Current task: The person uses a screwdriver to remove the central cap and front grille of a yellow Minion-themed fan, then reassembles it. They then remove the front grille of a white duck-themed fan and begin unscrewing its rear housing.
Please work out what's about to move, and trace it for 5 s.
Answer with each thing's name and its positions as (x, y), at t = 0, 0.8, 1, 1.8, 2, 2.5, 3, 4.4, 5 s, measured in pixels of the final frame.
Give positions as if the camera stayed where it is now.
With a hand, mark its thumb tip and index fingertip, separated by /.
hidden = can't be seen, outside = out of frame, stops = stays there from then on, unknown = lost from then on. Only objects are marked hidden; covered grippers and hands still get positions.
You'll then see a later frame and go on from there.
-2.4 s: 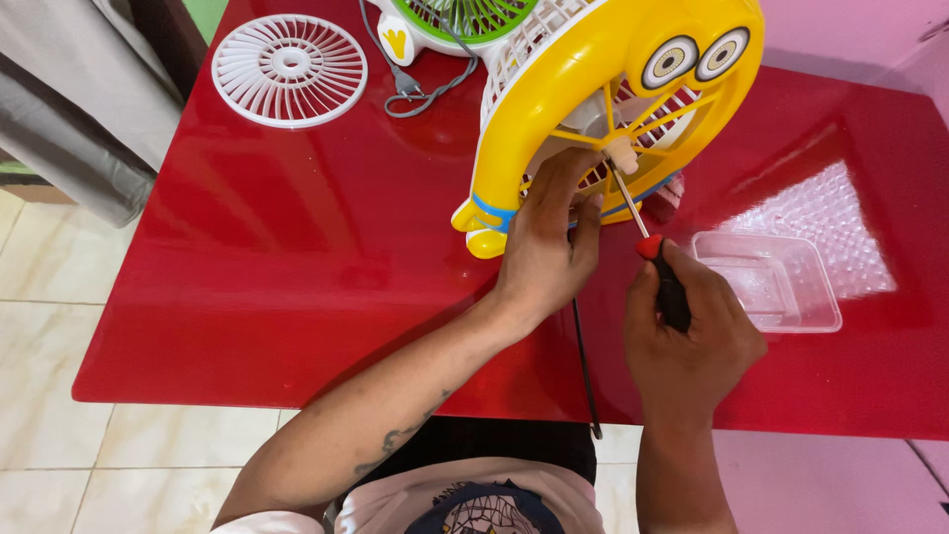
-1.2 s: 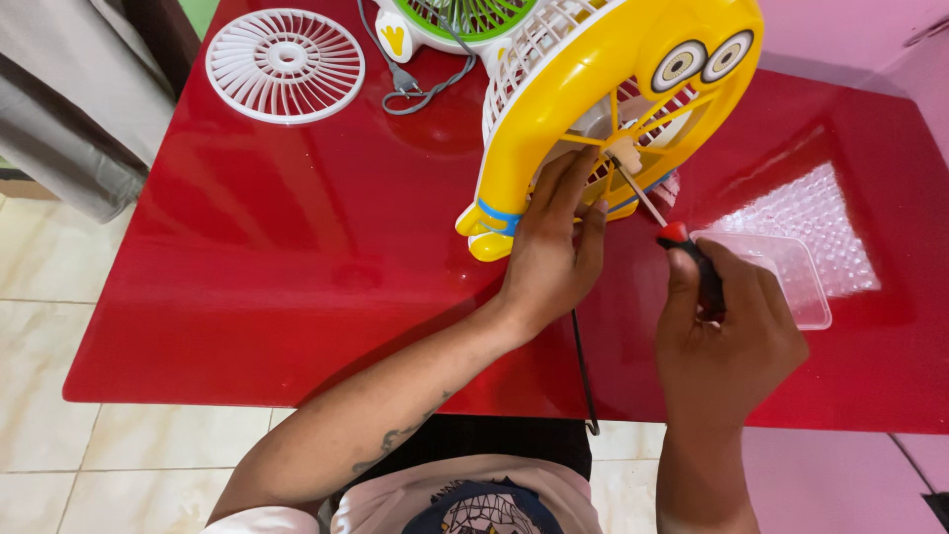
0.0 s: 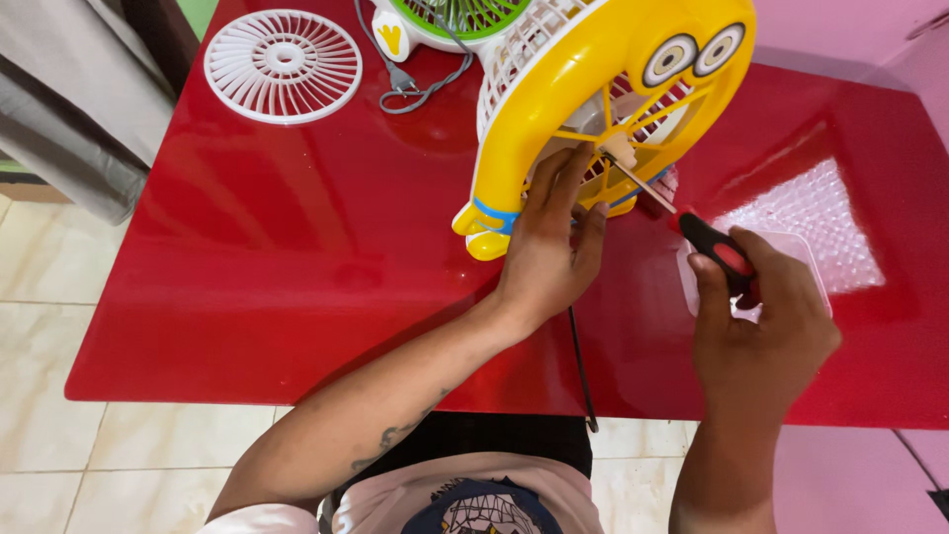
red and black screwdriver: (687, 223) (669, 234) (670, 236) (670, 231) (662, 235) (670, 227) (666, 229) (661, 226) (668, 219)
left hand: (601, 208)/(587, 143) (604, 214)/(584, 144) (606, 214)/(589, 143) (604, 214)/(585, 139) (610, 219)/(579, 132) (601, 236)/(582, 135) stops
right hand: (695, 254)/(731, 247) (675, 260)/(708, 248) (674, 261)/(705, 239) (665, 240)/(687, 233) (654, 249)/(674, 236) (673, 234)/(685, 240) (657, 239)/(678, 241) (645, 218)/(666, 232) (665, 226)/(677, 223)

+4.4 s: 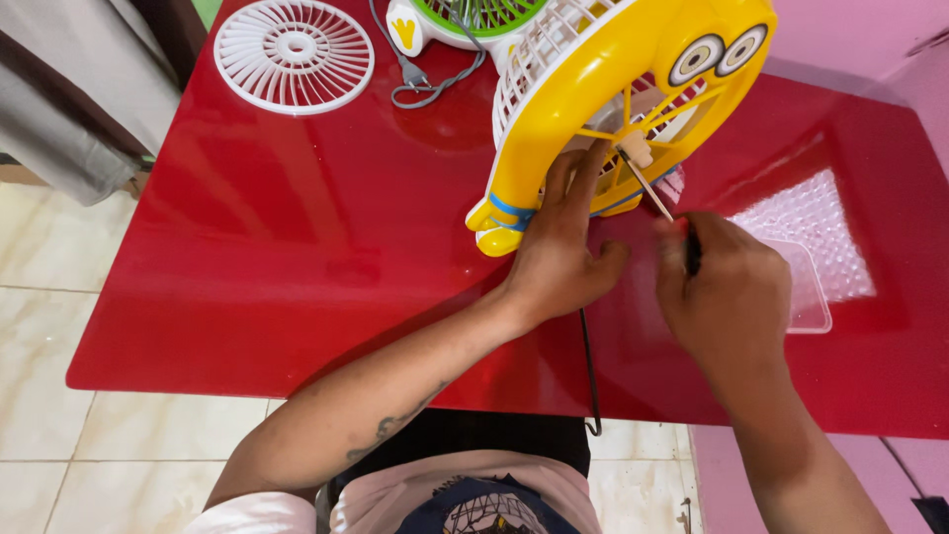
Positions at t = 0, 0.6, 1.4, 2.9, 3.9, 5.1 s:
yellow Minion fan: (624, 108) (624, 106) (619, 111) (599, 105) stops
left hand: (611, 240)/(601, 134) (609, 241)/(596, 134) (626, 200)/(603, 135) (604, 214)/(580, 123) (615, 206)/(595, 130) (618, 215)/(593, 132)
right hand: (659, 217)/(680, 232) (679, 226)/(690, 224) (655, 239)/(678, 214) (660, 229)/(692, 218) (650, 227)/(676, 218) (671, 227)/(686, 224)

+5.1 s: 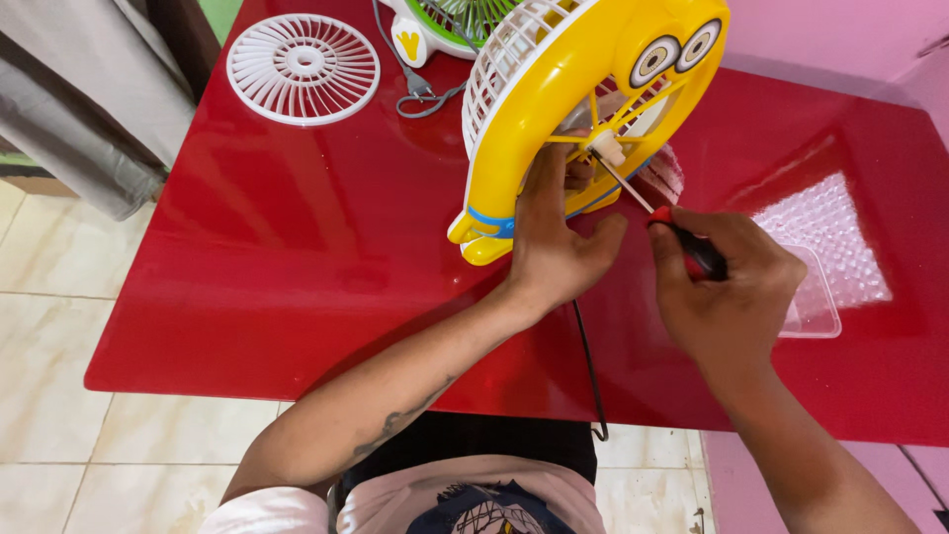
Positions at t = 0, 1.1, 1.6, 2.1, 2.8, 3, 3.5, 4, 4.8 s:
left hand: (610, 218)/(582, 138) (623, 225)/(574, 132) (616, 214)/(577, 134) (586, 193)/(578, 149) (576, 155)/(574, 145) stops
right hand: (662, 228)/(676, 224) (661, 218)/(656, 220) (659, 219)/(678, 212) (660, 235)/(684, 203) (648, 225)/(657, 215) (650, 215)/(658, 214) (651, 226)/(654, 217) (641, 224)/(660, 194) (642, 223)/(650, 218)

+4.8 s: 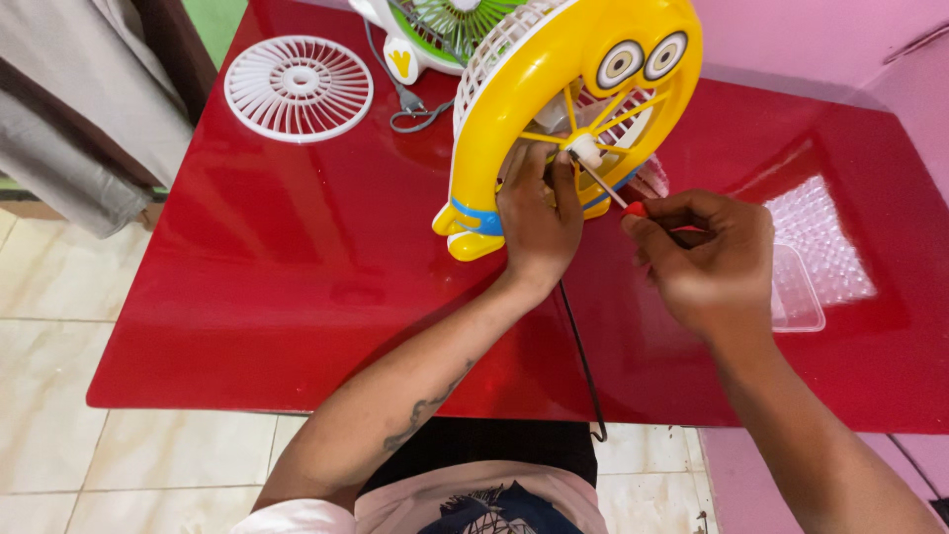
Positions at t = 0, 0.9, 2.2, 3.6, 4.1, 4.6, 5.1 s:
red and black screwdriver: (635, 212) (625, 212) (625, 208) (621, 208) (617, 205) (602, 233) (626, 225)
left hand: (563, 153)/(564, 150) (561, 155)/(561, 144) (558, 157)/(559, 142) (558, 153)/(553, 135) (556, 153)/(550, 132) (558, 162)/(554, 131) (560, 155)/(556, 150)
right hand: (629, 220)/(637, 215) (624, 221)/(633, 211) (618, 227)/(646, 202) (621, 223)/(624, 200) (617, 221)/(631, 207) (611, 263)/(623, 222) (630, 246)/(642, 218)

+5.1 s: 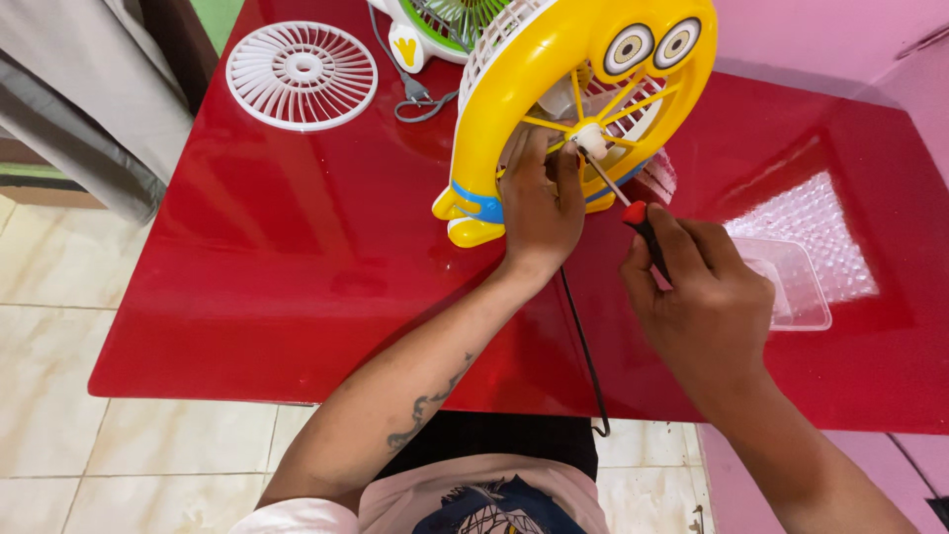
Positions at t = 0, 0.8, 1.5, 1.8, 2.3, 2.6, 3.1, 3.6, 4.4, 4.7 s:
red and black screwdriver: (636, 215) (626, 214) (632, 194) (624, 206) (626, 199) (626, 195) (552, 256) (397, 209) (423, 180) (410, 195)
round white fan grille: (301, 73) (301, 73) (301, 73) (301, 73) (301, 73) (301, 73) (301, 73) (286, 89) (326, 161) (337, 172)
left hand: (570, 142)/(566, 137) (573, 147)/(569, 134) (578, 153)/(565, 135) (580, 170)/(570, 122) (583, 182)/(563, 119) (587, 185)/(563, 124) (505, 258)/(519, 239) (345, 176)/(320, 134) (361, 233)/(331, 164) (374, 223)/(338, 168)
right hand: (639, 237)/(653, 208) (627, 239)/(641, 209) (640, 201)/(647, 196) (626, 221)/(628, 199) (627, 217)/(637, 204) (625, 207)/(644, 198) (557, 285)/(570, 239) (385, 251)/(379, 205) (375, 252)/(402, 188) (396, 245)/(395, 173)

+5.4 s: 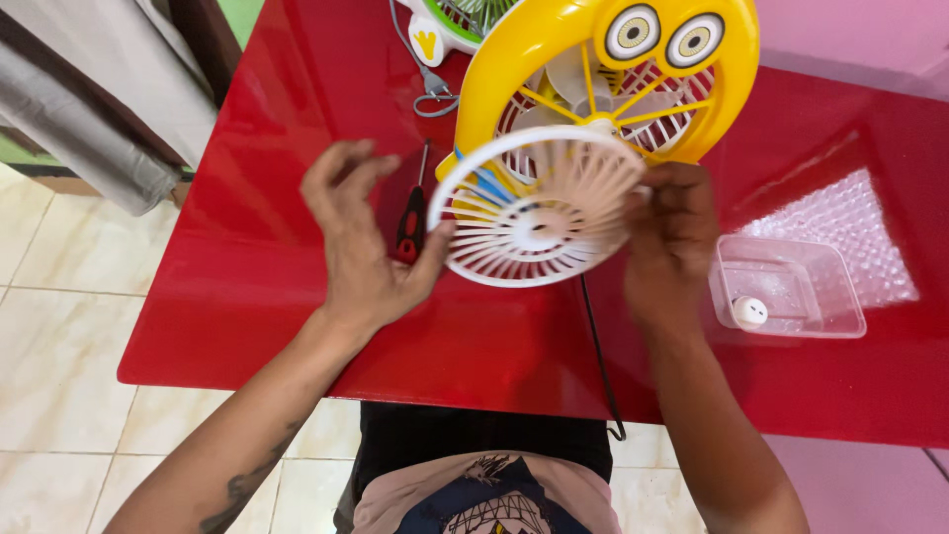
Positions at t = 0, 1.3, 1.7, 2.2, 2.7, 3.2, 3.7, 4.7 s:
yellow Minion fan: (605, 93) (621, 93) (618, 94) (619, 92) (636, 92) (636, 92) (621, 116) (601, 95)
round white fan grille: (540, 211) (614, 142) (613, 131) (621, 118) (645, 108) (645, 108) (622, 152) (619, 132)
small round white cap: (750, 311) (750, 311) (750, 311) (750, 311) (750, 311) (742, 274) (659, 173) (625, 148)
clear plastic container: (786, 288) (786, 288) (786, 288) (786, 288) (786, 288) (780, 255) stops
left hand: (448, 218)/(387, 154) (588, 155)/(486, 23) (585, 148)/(482, 22) (585, 134)/(484, 31) (671, 289)/(699, 240) (671, 297)/(704, 240) (574, 160)/(497, 75) (566, 163)/(503, 90)
right hand: (632, 195)/(647, 181) (662, 151)/(710, 135) (627, 147)/(737, 78) (620, 141)/(724, 81) (739, 266)/(758, 237) (725, 285)/(732, 264) (642, 198)/(671, 167) (657, 138)/(622, 178)

